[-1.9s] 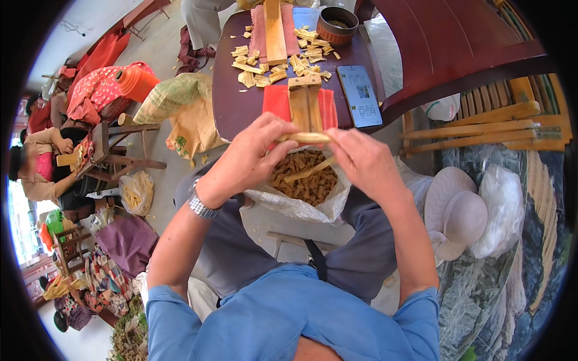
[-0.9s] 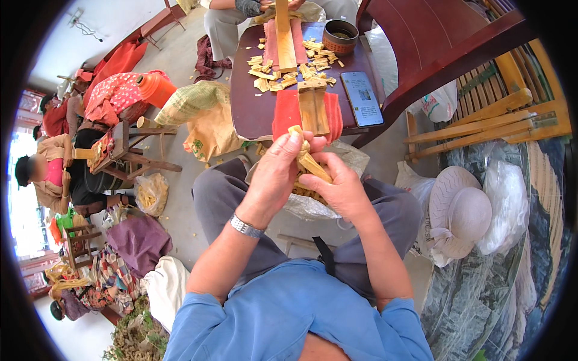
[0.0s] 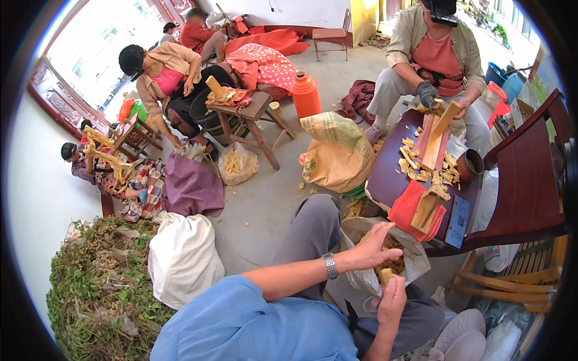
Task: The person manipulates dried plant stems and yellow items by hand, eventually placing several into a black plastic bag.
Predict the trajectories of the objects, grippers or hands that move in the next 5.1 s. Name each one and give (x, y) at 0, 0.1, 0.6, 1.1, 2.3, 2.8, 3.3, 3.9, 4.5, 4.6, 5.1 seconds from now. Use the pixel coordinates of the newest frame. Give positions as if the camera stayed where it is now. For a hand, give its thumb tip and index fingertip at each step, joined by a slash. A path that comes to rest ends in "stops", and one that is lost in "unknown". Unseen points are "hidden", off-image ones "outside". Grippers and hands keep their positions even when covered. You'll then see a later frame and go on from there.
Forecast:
long pale yellow dried strip: (387, 275) (399, 279) (372, 284) (383, 279) (380, 284) (388, 279) (389, 283) (382, 285) (400, 301) (397, 305) (419, 239)
left hand: (396, 251)/(394, 231) (394, 257)/(386, 262) (388, 272)/(387, 288) (379, 291)/(379, 295) (378, 277)/(388, 275) (381, 277)/(392, 271) (379, 289)/(378, 281) (376, 268)/(369, 273) (360, 322)/(354, 314) (343, 330)/(333, 319) (410, 233)/(415, 226)
right hand: (389, 281)/(388, 278) (403, 283)/(400, 280) (339, 312)/(338, 310) (345, 312)/(353, 306) (389, 277)/(374, 277) (384, 285)/(392, 279) (399, 284)/(388, 282) (392, 299)/(391, 303) (365, 320)/(371, 325) (352, 334)/(361, 339) (427, 255)/(431, 245)

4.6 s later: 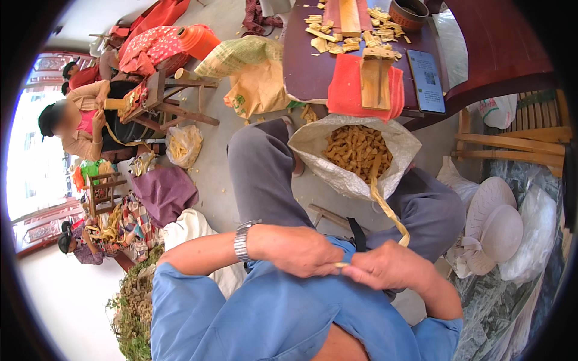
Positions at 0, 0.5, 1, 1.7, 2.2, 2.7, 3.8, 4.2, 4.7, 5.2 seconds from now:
long pale yellow dried strip: (390, 217) (377, 123) (380, 97) (371, 227) (353, 215) (330, 198) (346, 216) (347, 215) (356, 210) (355, 202)
left hand: (335, 275)/(321, 264) (360, 120)/(364, 108) (362, 88)/(359, 84) (347, 203)/(354, 228) (354, 224)/(364, 234) (337, 193)/(351, 184) (326, 221)/(341, 213) (334, 217)/(346, 208) (343, 210)/(352, 203) (346, 201)/(340, 192)
right hand: (349, 275)/(365, 274) (399, 138)/(398, 123) (390, 104)/(395, 105) (322, 258)/(318, 252) (319, 269)/(310, 264) (327, 234)/(323, 229) (354, 207)/(344, 216) (345, 220)/(344, 221) (350, 215)/(362, 202) (366, 208)/(357, 206)

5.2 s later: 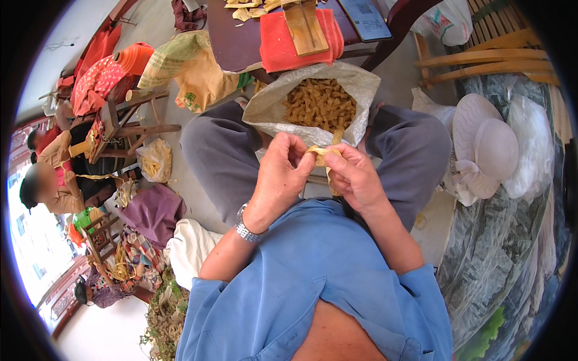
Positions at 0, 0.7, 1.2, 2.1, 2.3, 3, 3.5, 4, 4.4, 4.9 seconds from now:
long pale yellow dried strip: (321, 153) (326, 163) (324, 149) (302, 158) (297, 167) (298, 163) (311, 147) (309, 63) (311, 28) (338, 51)
left hand: (310, 155)/(302, 148) (316, 156)/(305, 160) (319, 160)/(313, 152) (278, 151)/(281, 158) (267, 160)/(269, 167) (310, 169)/(312, 163) (303, 146)/(309, 136) (294, 62)/(295, 58) (292, 31)/(290, 28) (269, 45)/(272, 35)
right hand: (333, 155)/(324, 156) (344, 162)/(324, 158) (334, 152)/(326, 160) (303, 171)/(310, 154) (318, 177)/(326, 168) (321, 178)/(327, 170) (328, 157)/(337, 153) (335, 73)/(336, 63) (339, 35)/(337, 30) (335, 63)/(339, 71)

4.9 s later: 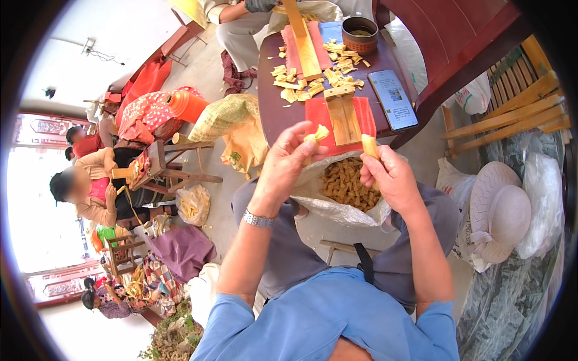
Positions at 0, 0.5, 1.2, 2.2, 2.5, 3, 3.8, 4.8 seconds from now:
long pale yellow dried strip: (369, 147) (351, 198) (347, 219) (351, 232) (337, 246) (346, 240) (334, 255) (331, 240)
small yellow knotted piece: (317, 134) (333, 207) (323, 208) (317, 222) (313, 223) (305, 222) hidden hidden
left hand: (312, 139)/(315, 127) (341, 216)/(342, 203) (330, 219)/(333, 201) (325, 229)/(336, 229) (332, 232)/(330, 241) (312, 221)/(321, 236) (316, 213)/(329, 232) (335, 227)/(331, 257)
right hand: (366, 159)/(368, 165) (341, 207)/(349, 206) (347, 222)/(342, 215) (339, 234)/(347, 245) (326, 249)/(335, 247) (331, 243)/(343, 250) (325, 261)/(334, 259) (320, 253)/(324, 232)

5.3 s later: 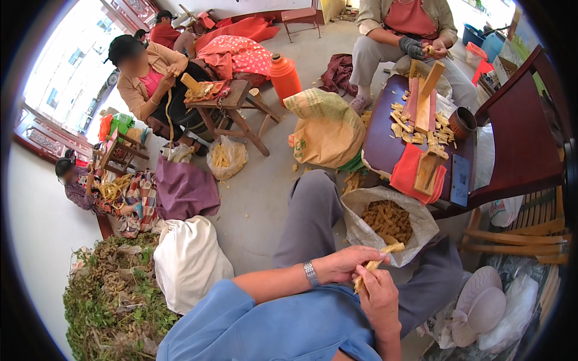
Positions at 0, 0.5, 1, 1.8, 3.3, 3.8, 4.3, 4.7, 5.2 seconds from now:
long pale yellow dried strip: (375, 263) (380, 265) (400, 250) (388, 261) (369, 264) (386, 244) (386, 259) (393, 270) (384, 266)
left hand: (381, 253)/(384, 264) (395, 249)/(387, 260) (379, 282)/(383, 274) (379, 274)/(373, 272) (382, 264)/(385, 267) (388, 254)/(399, 235) (396, 251)/(405, 254) (386, 289)/(387, 294) (372, 273)/(377, 267)
right hand: (362, 283)/(361, 269) (368, 288)/(368, 282) (375, 270)/(382, 266) (386, 263)/(391, 260) (402, 244)/(400, 232) (382, 275)/(385, 262) (371, 288)/(371, 285) (393, 275)/(398, 272) (397, 259)/(388, 263)

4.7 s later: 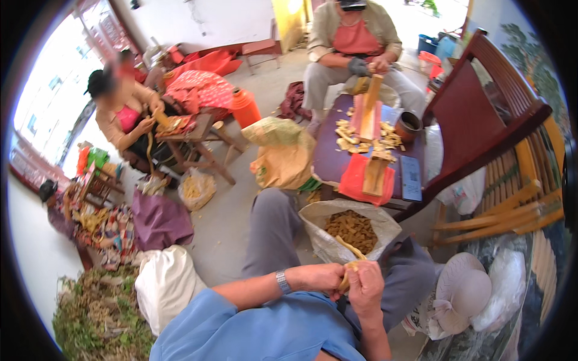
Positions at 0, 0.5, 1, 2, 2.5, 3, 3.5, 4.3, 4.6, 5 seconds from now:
long pale yellow dried strip: (349, 268) (342, 267) (339, 279) (343, 260) (338, 283) (311, 301) (358, 269) (349, 277) (343, 283) (336, 288)
left hand: (347, 287)/(349, 292) (331, 274)/(335, 269) (339, 269)/(343, 264) (336, 262)/(338, 260) (325, 282)/(322, 288) (296, 297)/(290, 304) (319, 279)/(317, 284) (322, 294)/(315, 295) (322, 295)/(319, 290) (315, 315)/(306, 312)
right hand: (348, 271)/(353, 268) (354, 259)/(348, 264) (356, 262)/(345, 270) (357, 251)/(352, 255) (336, 292)/(352, 291) (319, 309)/(333, 306) (314, 287)/(327, 285) (323, 298)/(327, 299) (326, 291)/(327, 292) (324, 313)/(332, 315)

